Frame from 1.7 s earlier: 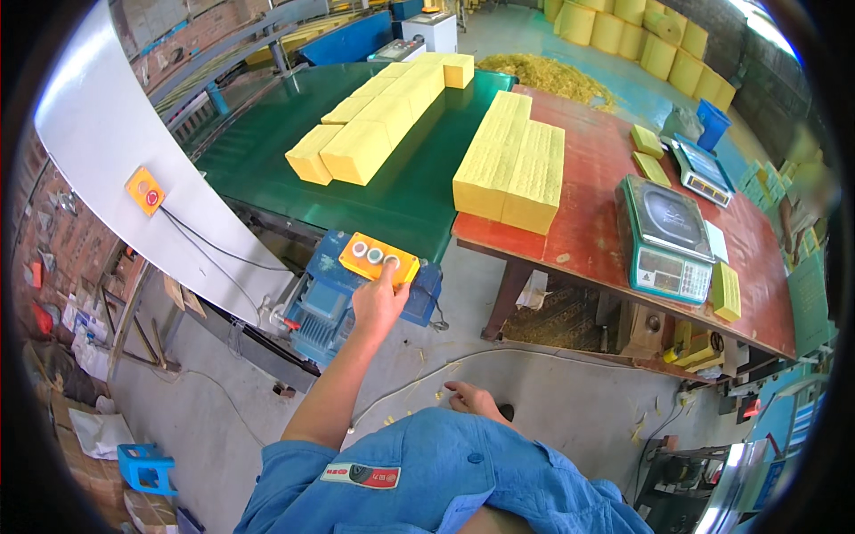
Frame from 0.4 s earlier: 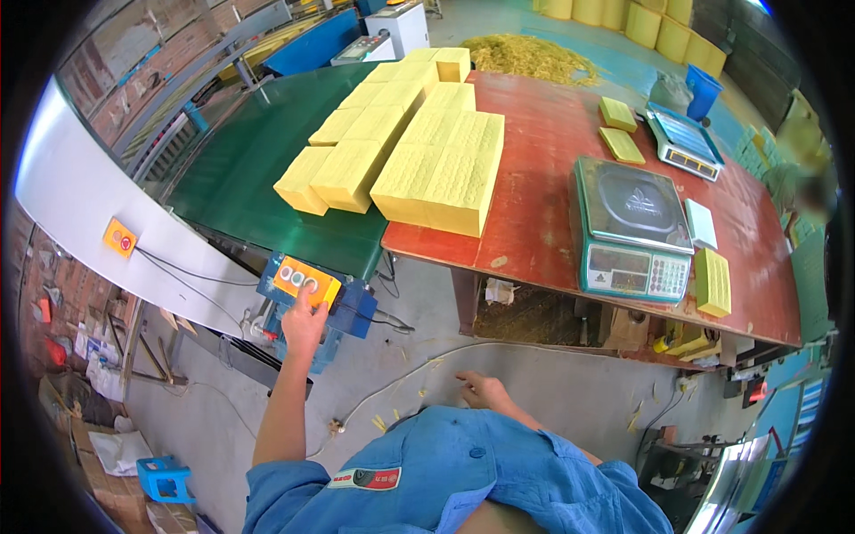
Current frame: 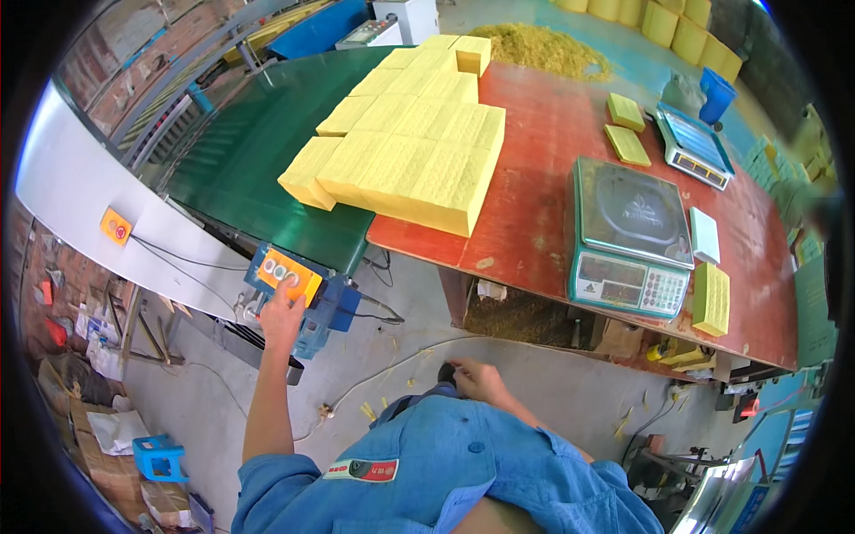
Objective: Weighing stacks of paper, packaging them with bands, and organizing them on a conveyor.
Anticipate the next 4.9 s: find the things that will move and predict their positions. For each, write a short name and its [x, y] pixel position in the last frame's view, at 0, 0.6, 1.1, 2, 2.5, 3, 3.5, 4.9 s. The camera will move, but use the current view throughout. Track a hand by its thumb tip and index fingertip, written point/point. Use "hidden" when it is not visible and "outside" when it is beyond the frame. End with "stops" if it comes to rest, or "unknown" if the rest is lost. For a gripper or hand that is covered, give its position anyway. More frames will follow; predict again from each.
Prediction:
yellow paper stack: [446, 191] [459, 199] [481, 254] [638, 174] [643, 200] stops
yellow paper stack: [474, 128] [474, 128] [474, 128] [474, 128] [474, 128] [485, 157] [486, 234] [650, 145]
left hand: [300, 300]/[290, 281] [463, 169]/[460, 152] [476, 245]/[480, 214] [615, 168]/[631, 169] [571, 201]/[576, 214] [512, 157]/[496, 125] [475, 286]/[489, 250] [641, 107]/[638, 122]
right hand: [457, 375]/[453, 362] [471, 167]/[471, 155] [523, 282]/[522, 268] [671, 176]/[669, 154] [659, 214]/[653, 193] [592, 245]/[585, 221] [503, 205]/[503, 203] [691, 167]/[674, 161]

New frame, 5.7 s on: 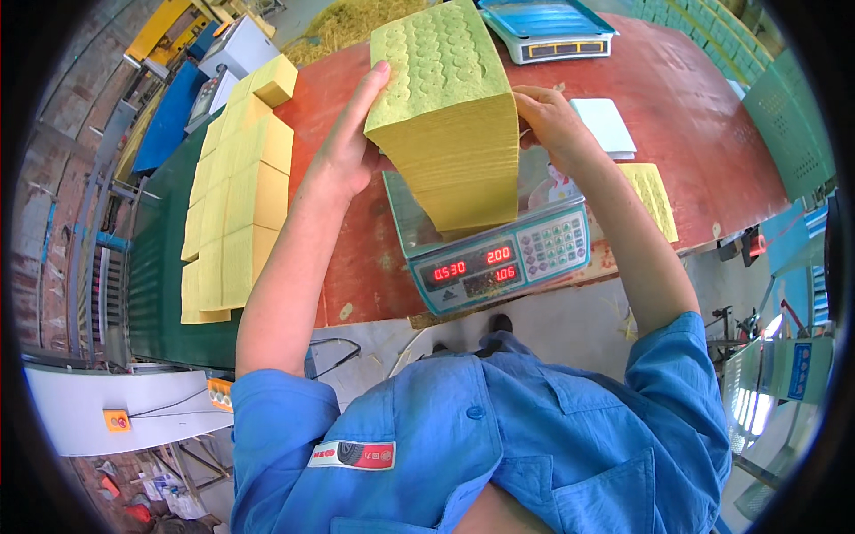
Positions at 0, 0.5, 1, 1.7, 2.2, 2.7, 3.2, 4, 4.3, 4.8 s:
yellow paper stack: [470, 200] [471, 199] [475, 176] stops
thin bunch of yellow paper sheets: hidden hidden hidden hidden hidden [647, 194] [656, 196] [645, 233] [614, 110] [434, 28]
left hand: [382, 64]/[416, 75] [405, 130]/[423, 119] [370, 197]/[384, 173] [403, 285]/[422, 273] [438, 229]/[451, 220] [637, 246]/[642, 230] [641, 239]/[643, 234] [631, 244]/[632, 248] [573, 152]/[551, 171] [387, 35]/[390, 63]
right hand: [505, 94]/[492, 108] [508, 89]/[489, 87] [580, 140]/[552, 125] [605, 296]/[582, 275] [605, 225]/[582, 219] [677, 236]/[667, 231] [695, 264]/[688, 256] [661, 268]/[652, 263] [662, 176]/[648, 166] [499, 23]/[490, 5]

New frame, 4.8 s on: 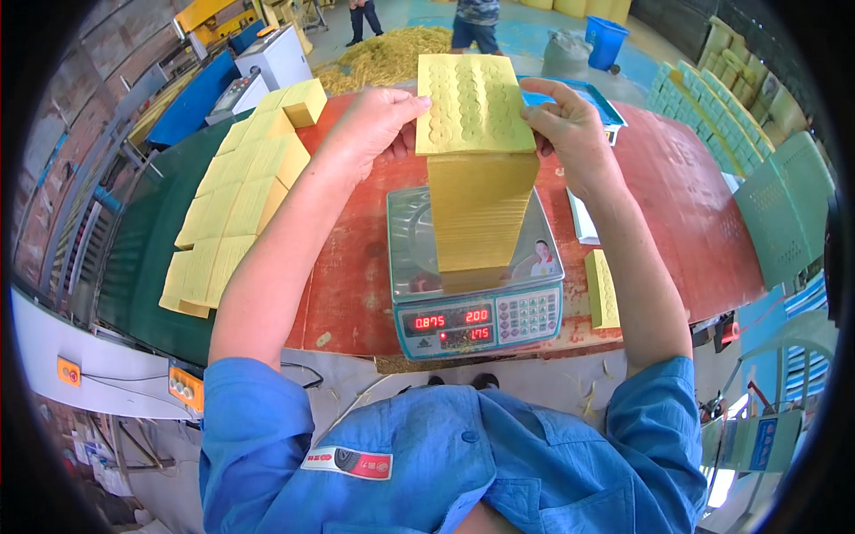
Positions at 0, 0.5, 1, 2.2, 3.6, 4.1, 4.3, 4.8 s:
yellow paper stack: [476, 251] [476, 251] [476, 251] [476, 251] [481, 265] [634, 259] [655, 274] [725, 184]
yellow paper stack: [481, 184] [481, 184] [481, 184] [481, 184] [470, 188] [605, 212] [648, 223] [737, 161]
thin bunch of yellow paper sheets: [472, 104] [476, 115] [475, 120] [475, 120] [505, 157] [677, 196] [703, 209] [744, 213]
left hand: [432, 100]/[427, 125] [434, 112]/[427, 136] [334, 179]/[339, 218] [340, 185]/[372, 187] [455, 161]/[469, 169] [634, 198]/[639, 202] [693, 211]/[686, 215] [722, 244]/[745, 218]
right hand: [526, 112]/[522, 92] [528, 119]/[521, 105] [581, 161]/[573, 141] [544, 179]/[533, 168] [538, 287]/[528, 287] [675, 266]/[670, 254] [698, 257]/[695, 248] [699, 296]/[719, 285]

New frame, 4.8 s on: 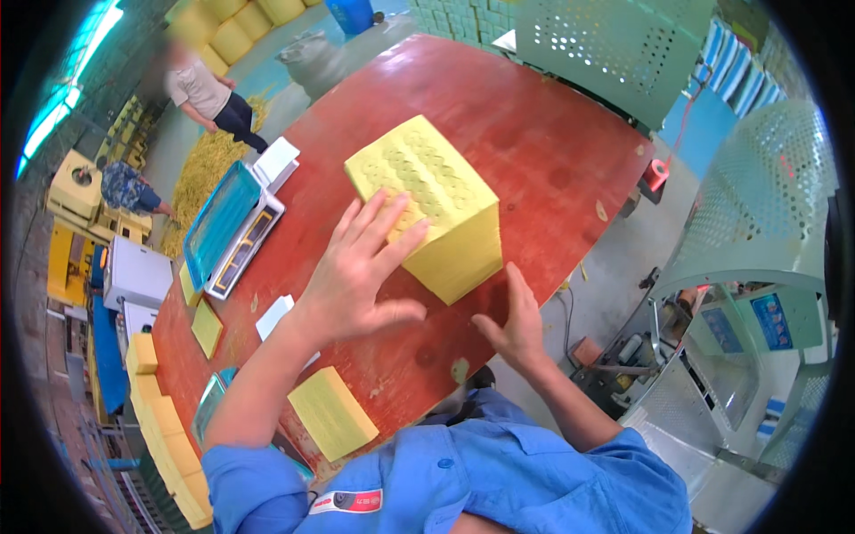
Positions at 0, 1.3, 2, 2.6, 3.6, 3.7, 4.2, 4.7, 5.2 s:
yellow paper stack: [195, 497] hidden [203, 493] [234, 502] [215, 407] [216, 412] [206, 444] [204, 434] [204, 434]
yellow paper stack: [177, 457] [177, 457] [177, 457] [177, 457] [177, 457] [177, 457] [177, 457] [187, 456] [231, 500]
left hand: [406, 281]/[409, 207] [422, 236]/[427, 190] [194, 494]/[190, 493] [229, 514]/[210, 502] [203, 437]/[204, 417] [209, 453]/[209, 437] [181, 471]/[174, 468] [198, 466]/[179, 452] [238, 520]/[238, 514]
right hand: [482, 309]/[513, 263] [531, 150]/[528, 132] [248, 483]/[244, 486] [281, 525]/[280, 519] [184, 437]/[174, 425] [190, 442]/[178, 431] [193, 483]/[177, 476] [199, 496]/[188, 490] [229, 499]/[218, 480]

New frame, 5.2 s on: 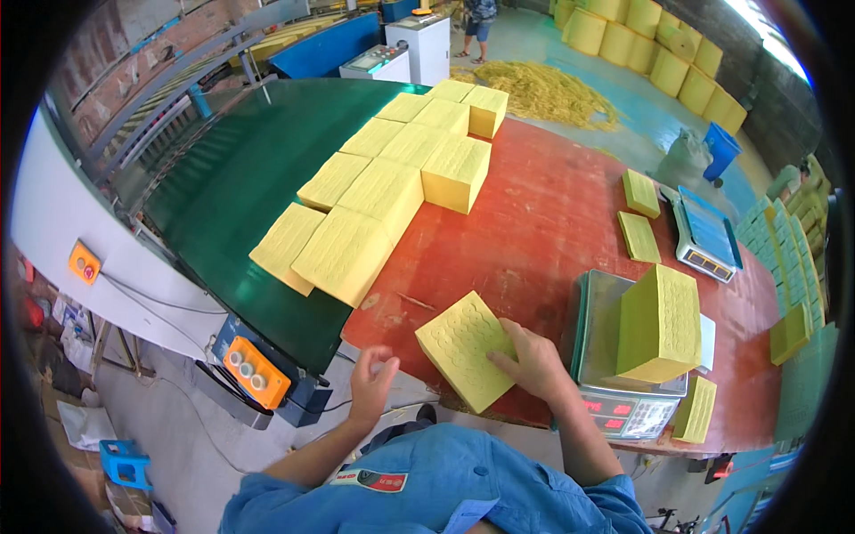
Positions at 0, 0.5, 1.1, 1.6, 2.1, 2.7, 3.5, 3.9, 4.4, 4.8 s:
yellow paper stack: [657, 324] [657, 324] [657, 324] [657, 324] [657, 324] [657, 324] [630, 352] [620, 347] [642, 342] [642, 342]
yellow paper stack: [469, 351] [467, 368] [448, 381] [653, 308] [697, 281] [694, 297] [671, 285] [667, 278] [691, 304] [691, 304]
left hand: [403, 365]/[401, 353] [417, 390]/[436, 376] [414, 405]/[427, 389] [592, 317]/[599, 293] [698, 258]/[671, 259] [693, 263]/[663, 271] [646, 270]/[640, 255] [633, 267]/[630, 257] [599, 359]/[597, 341] [518, 420]/[528, 414]
right hand: [492, 355]/[502, 321] [486, 375]/[504, 343] [507, 411]/[504, 406] [680, 334]/[661, 313] [703, 295]/[684, 292] [699, 305]/[686, 297] [697, 291]/[676, 278] [684, 298]/[665, 288] [696, 402]/[679, 377] [640, 473]/[630, 460]

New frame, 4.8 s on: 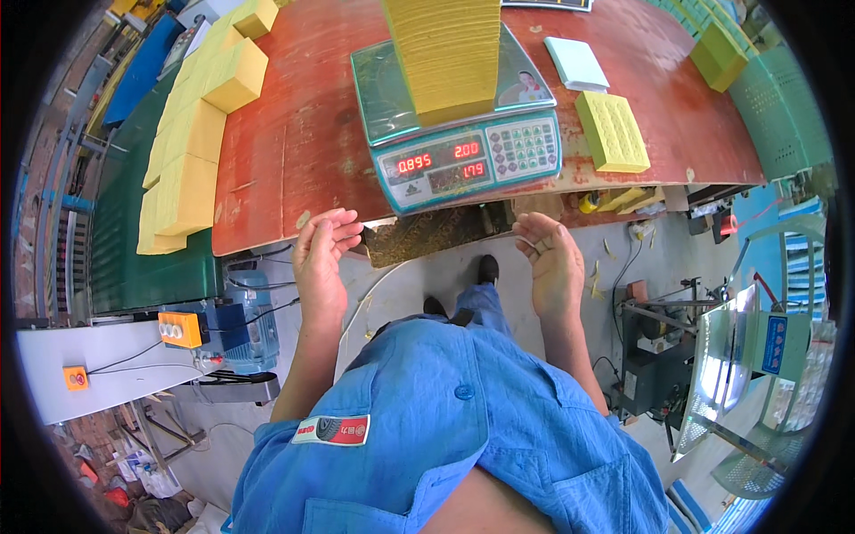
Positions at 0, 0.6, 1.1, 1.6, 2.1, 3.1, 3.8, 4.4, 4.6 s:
thin bunch of yellow paper sheets: hidden hidden [623, 122] [624, 124] [631, 122] outside outside outside hidden
left hand: [326, 222]/[343, 213] [369, 201]/[384, 197] [621, 170]/[625, 158] [618, 167]/[622, 157] [631, 162]/[633, 157] outside outside [454, 91]/[427, 98] unknown
right hand: [561, 227]/[535, 215] [544, 196]/[524, 192] [651, 202]/[640, 196] [651, 213]/[643, 206] [661, 200]/[652, 194] outside outside outside [590, 3]/outside

